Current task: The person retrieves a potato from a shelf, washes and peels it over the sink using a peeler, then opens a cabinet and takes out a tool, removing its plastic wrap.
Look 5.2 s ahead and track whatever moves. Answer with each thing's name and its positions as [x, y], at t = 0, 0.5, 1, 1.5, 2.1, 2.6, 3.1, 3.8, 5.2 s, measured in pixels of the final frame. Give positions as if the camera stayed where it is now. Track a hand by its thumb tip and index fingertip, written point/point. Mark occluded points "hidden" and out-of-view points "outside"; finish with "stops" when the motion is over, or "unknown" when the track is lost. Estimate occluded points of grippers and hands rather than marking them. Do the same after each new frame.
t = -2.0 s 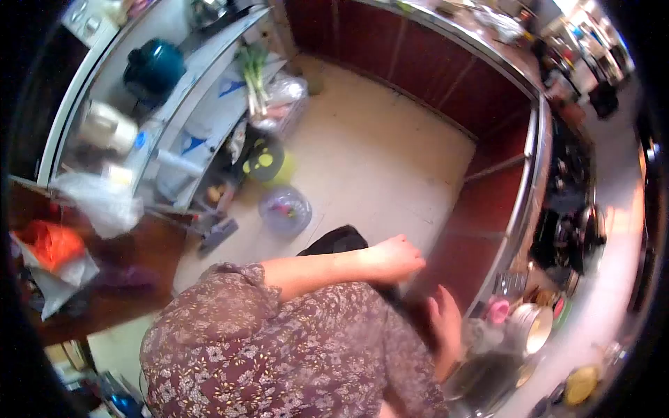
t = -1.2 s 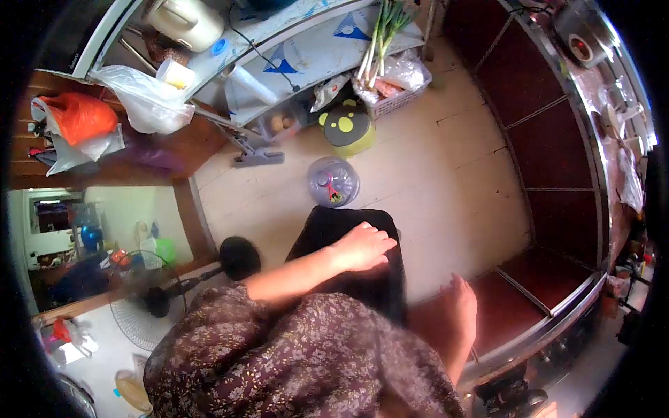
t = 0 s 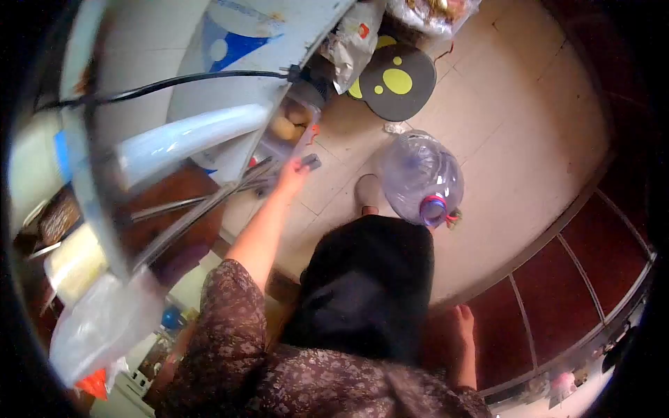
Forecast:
potato: [283, 127] [278, 127] [285, 147] [323, 179] [508, 357] outside outside outside [495, 408]
left hand: [305, 169]/[298, 161] [289, 126]/[268, 131] [278, 141]/[276, 147] [306, 179]/[319, 174] [474, 368]/[496, 314] outside/[536, 404] outside outside [494, 406]/[494, 400]
right hand: [456, 306]/[454, 305] [453, 304]/[450, 305] [461, 306]/[458, 306] [457, 315]/[454, 314] [493, 333]/[489, 327] [451, 380]/[448, 375] [430, 400]/[429, 394] outside outside/[476, 416]

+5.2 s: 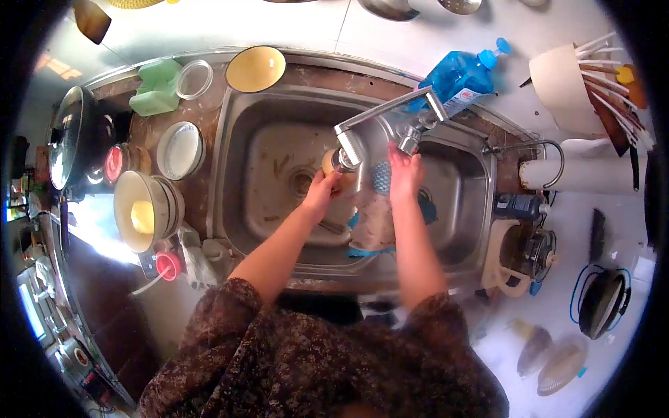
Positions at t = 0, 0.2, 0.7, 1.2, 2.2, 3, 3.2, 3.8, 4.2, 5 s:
potato: [337, 167] [332, 163] [333, 162] [332, 168] [328, 164] [325, 169] [333, 174] [333, 163] [334, 163] [283, 217]
left hand: [337, 172]/[337, 168] [335, 168]/[335, 165] [335, 171]/[320, 150] [318, 156]/[333, 160] [317, 151]/[328, 155] [312, 157]/[322, 168] [348, 180]/[335, 157] [309, 151]/[333, 152] [322, 147]/[339, 149] [268, 204]/[280, 202]
right hand: [419, 152]/[404, 146] [417, 155]/[404, 149] [333, 158]/[337, 151] [335, 155]/[341, 151] [326, 157]/[338, 147] [327, 165]/[335, 160] [352, 165]/[340, 167] [350, 183]/[360, 171] [417, 148]/[405, 148] [421, 139]/[403, 145]

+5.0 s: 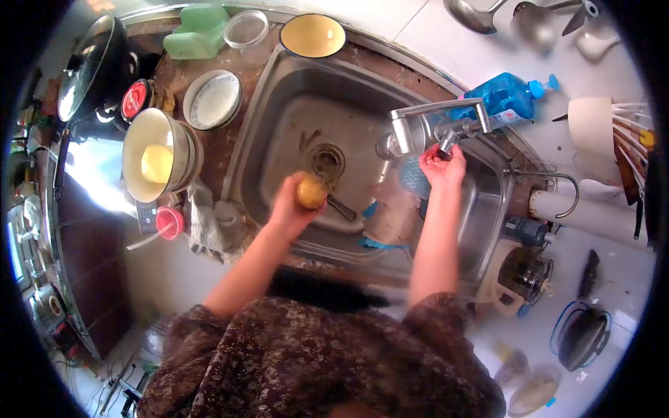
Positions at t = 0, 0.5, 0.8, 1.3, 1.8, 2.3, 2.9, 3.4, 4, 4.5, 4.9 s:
potato: [310, 192] [287, 197] [283, 200] [285, 201] [294, 203] [283, 217] [278, 213] [274, 212] [274, 207] [284, 212] [281, 212]
black-handled metal peeler: [334, 204] [327, 200] [330, 200] [331, 207] [320, 237] [342, 212] [313, 233] [312, 217] [326, 219] [330, 228] [341, 222]
left hand: [299, 175]/[310, 177] [272, 184]/[291, 184] [274, 210]/[291, 185] [281, 218]/[294, 190] [286, 219]/[299, 192] [266, 232]/[292, 196] [260, 233]/[286, 193] [258, 232]/[281, 195] [251, 229]/[276, 188] [261, 227]/[286, 191] [251, 224]/[286, 187]
right hand: [458, 145]/[441, 147] [340, 208]/[347, 193] [339, 211]/[343, 199] [331, 222]/[334, 218] [324, 246]/[330, 229] [335, 214]/[340, 207] [310, 243]/[322, 229] [311, 222]/[318, 218] [324, 226]/[320, 227] [323, 236]/[333, 230] [339, 221]/[332, 223]

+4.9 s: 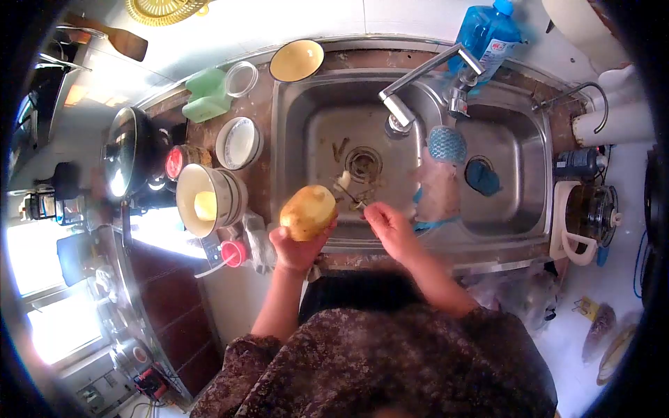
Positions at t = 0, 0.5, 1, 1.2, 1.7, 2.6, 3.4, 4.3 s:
potato: [308, 212] [316, 211] [321, 215] [318, 218] [321, 216] [316, 223] [322, 222] [324, 224]
black-handled metal peeler: [361, 206] [360, 205] [353, 211] [378, 195] [341, 226] [372, 189] [373, 196] [371, 210]
left hand: [281, 227]/[310, 192] [295, 222]/[320, 195] [298, 225]/[322, 197] [290, 232]/[318, 199] [304, 230]/[323, 200] [297, 237]/[318, 199] [316, 250]/[322, 202] [330, 255]/[315, 196]
right hand: [368, 209]/[366, 214] [369, 208]/[362, 226] [358, 220]/[366, 213] [382, 201]/[386, 201] [350, 235]/[359, 225] [376, 198]/[383, 201] [378, 205]/[384, 207] [376, 219]/[380, 217]

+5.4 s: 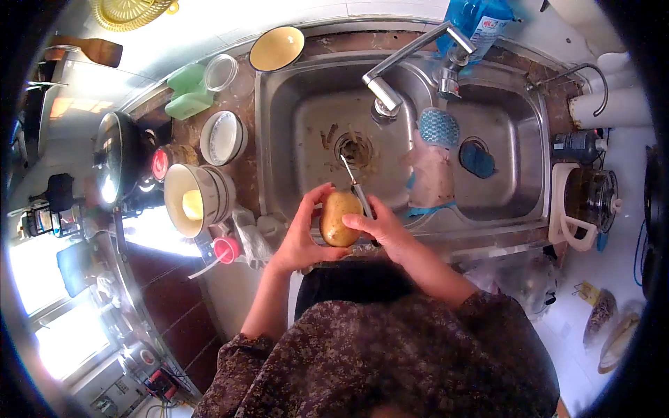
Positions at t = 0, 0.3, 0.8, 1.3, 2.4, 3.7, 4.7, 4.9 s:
potato: [341, 217] [318, 213] [308, 211] [298, 210] [304, 220] [305, 222] [307, 222] [311, 222]
black-handled metal peeler: [359, 189] [356, 196] [332, 222] [344, 207] [365, 193] [329, 239] [347, 205] [364, 188]
left hand: [346, 250]/[331, 190] [323, 242]/[317, 191] [303, 233]/[305, 190] [286, 232]/[294, 190] [299, 252]/[301, 193] [308, 254]/[303, 195] [318, 255]/[304, 196] [322, 256]/[310, 199]
right hand: [348, 214]/[350, 203] [358, 213]/[358, 206] [342, 235]/[349, 222] [356, 217]/[359, 219] [370, 198]/[373, 197] [341, 251]/[349, 234] [353, 214]/[363, 205] [369, 195]/[377, 199]

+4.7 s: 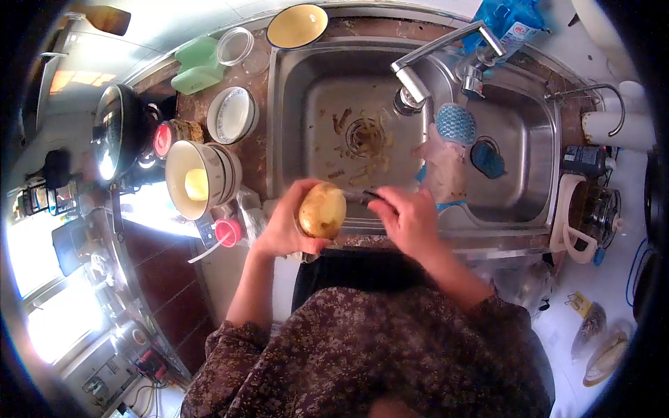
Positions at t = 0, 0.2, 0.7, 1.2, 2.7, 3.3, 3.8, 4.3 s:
potato: [322, 211] [327, 211] [343, 213] [334, 212] [316, 205] [317, 204] [307, 204] [302, 203]
black-handled metal peeler: [366, 195] [381, 179] [365, 190] [360, 196] [370, 201] [356, 202] [353, 200] [357, 194]
left hand: [331, 247]/[320, 183] [336, 248]/[326, 186] [345, 242]/[338, 185] [343, 248]/[337, 187] [314, 229]/[316, 180] [316, 230]/[318, 182] [288, 226]/[312, 184] [270, 223]/[314, 176]
right hand: [371, 206]/[382, 196] [386, 186]/[392, 191] [350, 214]/[354, 205] [360, 210]/[354, 211] [388, 199]/[371, 226] [367, 219]/[374, 205] [365, 215]/[366, 210] [367, 208]/[364, 210]

